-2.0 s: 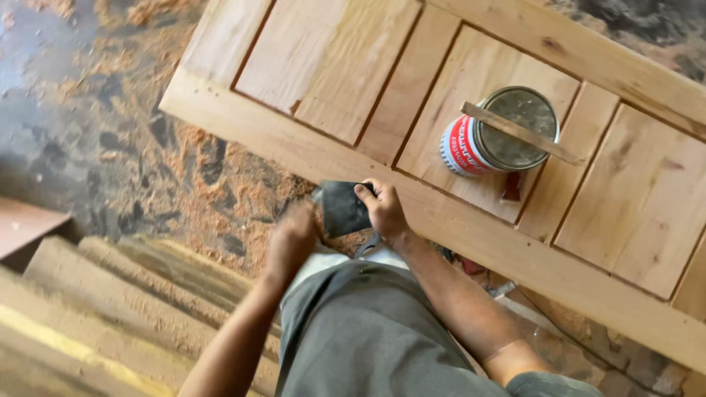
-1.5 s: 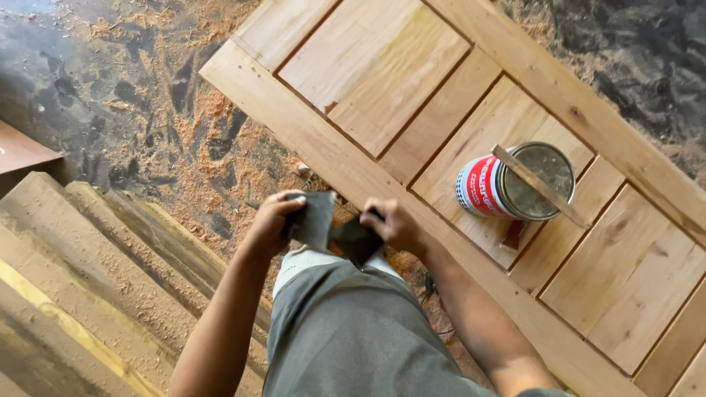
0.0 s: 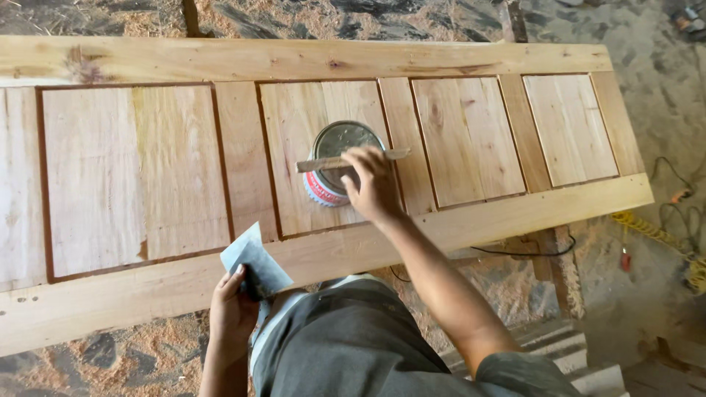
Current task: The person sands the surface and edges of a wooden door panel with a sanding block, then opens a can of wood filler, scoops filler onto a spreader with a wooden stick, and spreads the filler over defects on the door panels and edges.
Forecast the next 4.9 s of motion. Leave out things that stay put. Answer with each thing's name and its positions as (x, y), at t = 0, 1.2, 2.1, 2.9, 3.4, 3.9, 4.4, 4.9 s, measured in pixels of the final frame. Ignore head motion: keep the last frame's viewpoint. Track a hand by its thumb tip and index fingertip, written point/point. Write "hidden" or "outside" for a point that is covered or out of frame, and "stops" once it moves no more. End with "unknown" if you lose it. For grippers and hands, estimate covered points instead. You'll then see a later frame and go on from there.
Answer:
larger dark metal scraper: (256, 258) (283, 247) (268, 239) (262, 254) (253, 254) (250, 234) (292, 200) (325, 178)
smaller dark metal scraper: (254, 279) (322, 231) (294, 226) (270, 267) (260, 260) (244, 249) stops
flat wooden stick: (351, 161) (450, 101) (414, 134) (369, 160) (351, 163) (374, 159) (399, 153) (415, 154)
round metal can lid: (347, 154) (411, 139) (416, 154) stops
left hand: (240, 265)/(250, 260) (281, 258)/(286, 253) (271, 248)/(278, 245) (279, 271)/(282, 273) (268, 267)/(262, 272) (247, 250)/(222, 233) (273, 202)/(282, 201) (299, 172)/(309, 175)
right hand: (340, 186)/(342, 168) (430, 130)/(438, 135) (431, 150)/(424, 143) (400, 155)/(391, 156) (365, 158)/(368, 161) (364, 169)/(362, 170) (430, 147)/(426, 146) (456, 150)/(454, 150)

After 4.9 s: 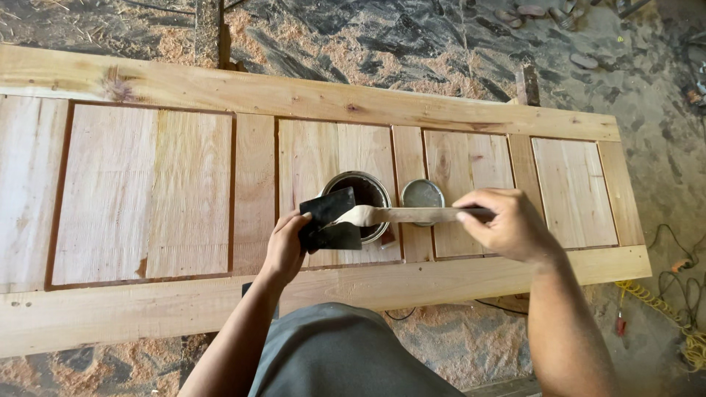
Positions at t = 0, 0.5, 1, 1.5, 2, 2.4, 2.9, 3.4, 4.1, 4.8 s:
larger dark metal scraper: (330, 222) (338, 222) (341, 227) (342, 232) (331, 222) (292, 256) (276, 267) (215, 288) (219, 292) (290, 291)
flat wooden stick: (419, 215) (392, 213) (414, 197) (433, 206) (492, 169) (454, 213) (461, 182) (337, 257) (346, 185) (353, 201)
round metal can lid: (422, 201) (422, 201) (422, 201) (422, 201) (422, 201) (422, 201) (428, 193) (356, 199) (354, 206) (354, 206)
left hand: (306, 214)/(316, 217) (310, 222)/(313, 228) (317, 220)/(329, 222) (317, 224)/(329, 225) (306, 220)/(317, 217) (265, 267)/(263, 256) (251, 277)/(259, 274) (187, 300)/(194, 295) (194, 299)/(203, 295) (273, 293)/(278, 287)
right hand: (458, 215)/(457, 214) (445, 209)/(423, 203) (444, 204)/(433, 185) (470, 206)/(445, 196) (473, 198)/(479, 189) (436, 214)/(443, 224) (429, 200)/(437, 196) (356, 227)/(357, 226) (365, 204)/(375, 192) (379, 225)/(392, 214)

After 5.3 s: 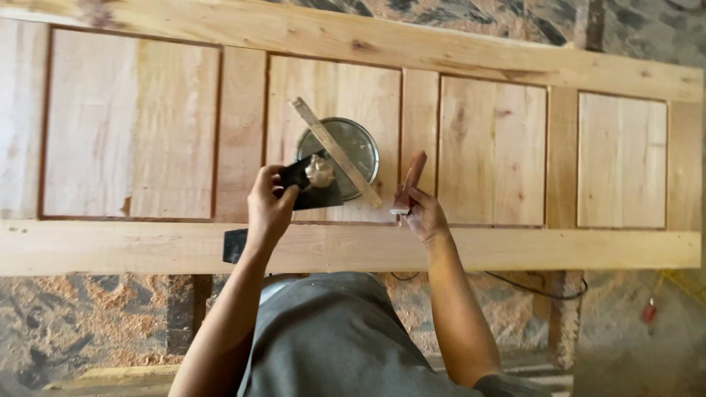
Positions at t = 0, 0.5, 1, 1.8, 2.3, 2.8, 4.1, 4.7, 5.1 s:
smaller dark metal scraper: (236, 246) (236, 246) (236, 246) (281, 246) (321, 268) (292, 315) (300, 299) (310, 295) (310, 291)
red hardener tube: (409, 184) (379, 198) (218, 263) (204, 275) (236, 263) (240, 293) (244, 299) (244, 297) (217, 271)
left hand: (291, 187)/(283, 171) (282, 194)/(265, 167) (206, 252)/(219, 252) (188, 268)/(205, 262) (220, 263)/(238, 255) (226, 292)/(237, 296) (228, 296)/(235, 298) (222, 297)/(231, 294) (251, 281)/(242, 272)
right hand: (413, 186)/(402, 183) (371, 233)/(352, 216) (231, 287)/(233, 278) (290, 247)/(294, 214) (331, 284)/(319, 259) (304, 300)/(319, 304) (305, 283)/(313, 280) (310, 276)/(315, 258) (314, 272)/(310, 251)

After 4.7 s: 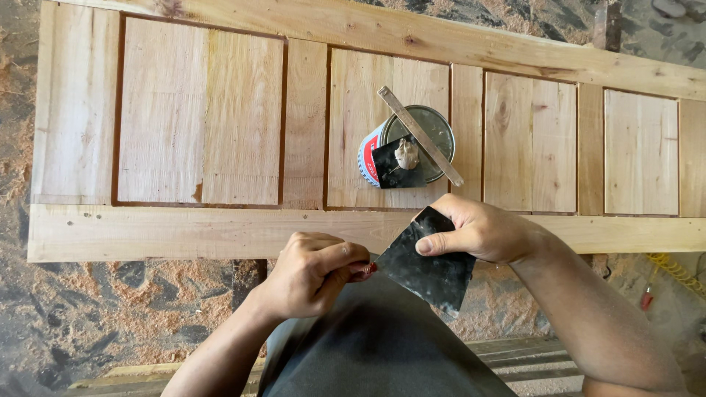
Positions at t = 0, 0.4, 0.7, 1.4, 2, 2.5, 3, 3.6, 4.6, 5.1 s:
larger dark metal scraper: (398, 163) (398, 163) (398, 163) (398, 163) (398, 163) (398, 163) (398, 163) (398, 163) (365, 171) (349, 200)
smaller dark metal scraper: (429, 262) (433, 258) (450, 268) (434, 270) (452, 259) (477, 241) (438, 215) (475, 210) (470, 173) (466, 174)
red hardener tube: (355, 269) (331, 245) (370, 260) (358, 256) (385, 237) (413, 218) (423, 165) (437, 137) (431, 125) (431, 125)
left hand: (352, 265)/(365, 260) (373, 251)/(369, 242) (373, 259)/(378, 255) (379, 255)/(384, 248) (368, 215)/(393, 200) (392, 199)/(403, 194) (400, 142)/(395, 130) (403, 108)/(409, 99) (346, 161)/(320, 144) (325, 192)/(330, 186)
right hand: (423, 247)/(413, 234) (429, 242)/(414, 226) (439, 256)/(427, 253) (427, 256)/(420, 245) (459, 250)/(446, 242) (469, 233)/(456, 220) (448, 221)/(441, 203) (477, 210)/(474, 199) (474, 174)/(465, 160) (461, 164)/(460, 168)

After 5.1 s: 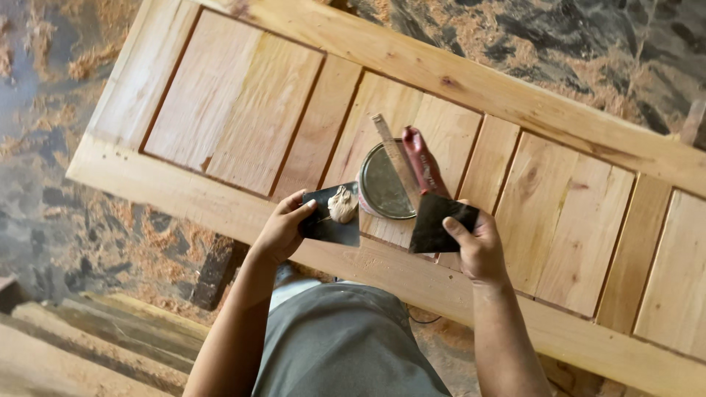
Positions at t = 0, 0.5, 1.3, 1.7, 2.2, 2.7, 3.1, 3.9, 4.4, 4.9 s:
larger dark metal scraper: (330, 215) (282, 284) (167, 363) (176, 338) (186, 297) (139, 285) (140, 284) (125, 268) (111, 261) (110, 249)
smaller dark metal scraper: (442, 225) (305, 282) (159, 363) (169, 330) (172, 285) (121, 304) (117, 281) (143, 266) (111, 246) (94, 266)
left hand: (313, 200)/(321, 197) (267, 271)/(281, 266) (172, 337)/(189, 344) (173, 317)/(190, 322) (177, 278)/(195, 279) (140, 265)/(163, 262) (141, 259)/(168, 255) (129, 246)/(157, 247) (118, 238)/(149, 231) (122, 227)/(148, 223)
right hand: (443, 214)/(442, 218) (316, 283)/(299, 276) (167, 371)/(155, 360) (181, 349)/(177, 346) (184, 294)/(175, 285) (140, 304)/(127, 299) (134, 294)/(124, 287) (145, 269)/(144, 270) (130, 256)/(107, 245) (111, 253)/(105, 247)

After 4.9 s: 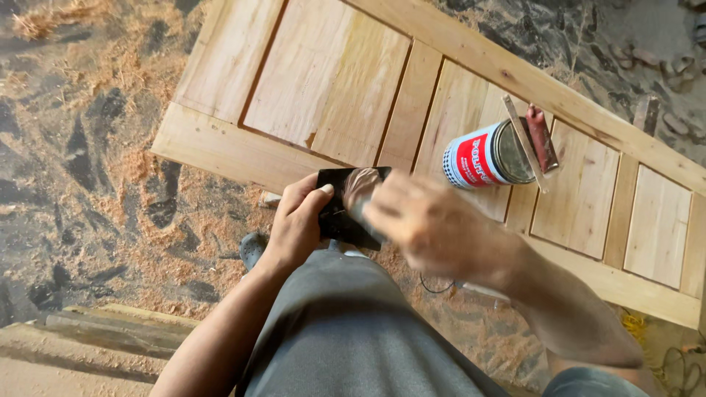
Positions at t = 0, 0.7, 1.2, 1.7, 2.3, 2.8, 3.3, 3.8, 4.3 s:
larger dark metal scraper: (351, 206) (352, 196) (351, 189) (332, 174) (332, 182) (350, 203) (344, 198) (342, 185) (351, 156)
smaller dark metal scraper: (370, 218) (390, 202) (408, 206) (414, 194) (416, 209) (399, 186) (381, 189) (376, 203) (407, 173)
left hand: (329, 189)/(346, 186) (319, 183)/(333, 176) (320, 181)/(330, 184) (305, 169)/(315, 172) (303, 167)/(318, 165) (330, 192)/(343, 190) (337, 169)/(341, 185) (332, 154)/(335, 175) (316, 144)/(323, 152)
right hand: (399, 202)/(380, 199) (400, 205)/(387, 180) (411, 223)/(392, 192) (423, 205)/(402, 186) (424, 194)/(410, 189) (404, 183)/(396, 170) (378, 188)/(368, 180) (377, 202)/(363, 196) (410, 182)/(409, 170)

